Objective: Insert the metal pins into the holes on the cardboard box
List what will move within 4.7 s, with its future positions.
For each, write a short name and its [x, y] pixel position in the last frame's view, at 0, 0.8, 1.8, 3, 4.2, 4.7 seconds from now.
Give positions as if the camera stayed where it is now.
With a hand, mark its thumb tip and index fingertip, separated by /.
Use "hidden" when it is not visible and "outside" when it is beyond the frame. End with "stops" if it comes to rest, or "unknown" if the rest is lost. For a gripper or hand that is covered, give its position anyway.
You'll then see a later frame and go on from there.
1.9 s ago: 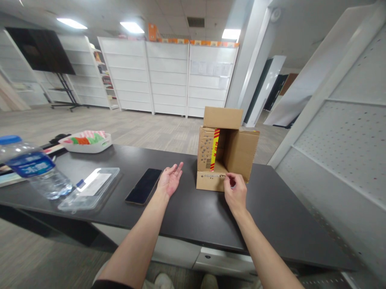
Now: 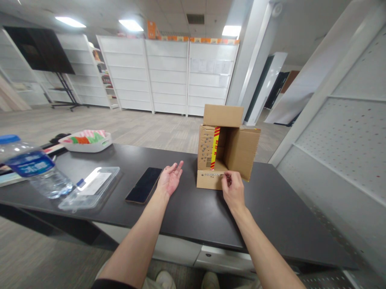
right hand: [226, 177]/[224, 175] [224, 177]/[221, 176] [222, 180]/[219, 179] [206, 178]/[205, 175] stops

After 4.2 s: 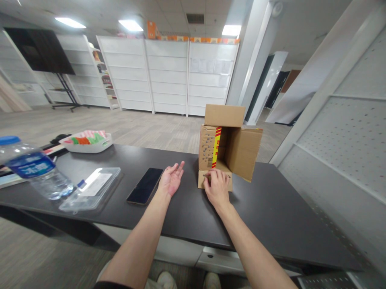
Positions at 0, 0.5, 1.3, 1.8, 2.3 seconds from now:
thin dark metal pin tool: hidden hidden [209, 179] [205, 199] [204, 200]
right hand: [208, 179]/[207, 177] [209, 177]/[207, 176] [209, 179]/[207, 178] [209, 198]/[206, 200] [208, 201]/[205, 204]

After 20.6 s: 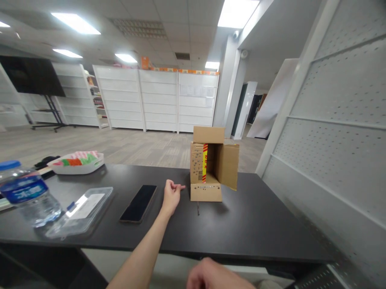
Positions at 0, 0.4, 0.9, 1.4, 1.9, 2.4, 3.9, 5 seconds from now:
right hand: [192, 283]/[193, 286] [207, 197]/[204, 197] [203, 189]/[201, 185] [202, 189]/[201, 187] stops

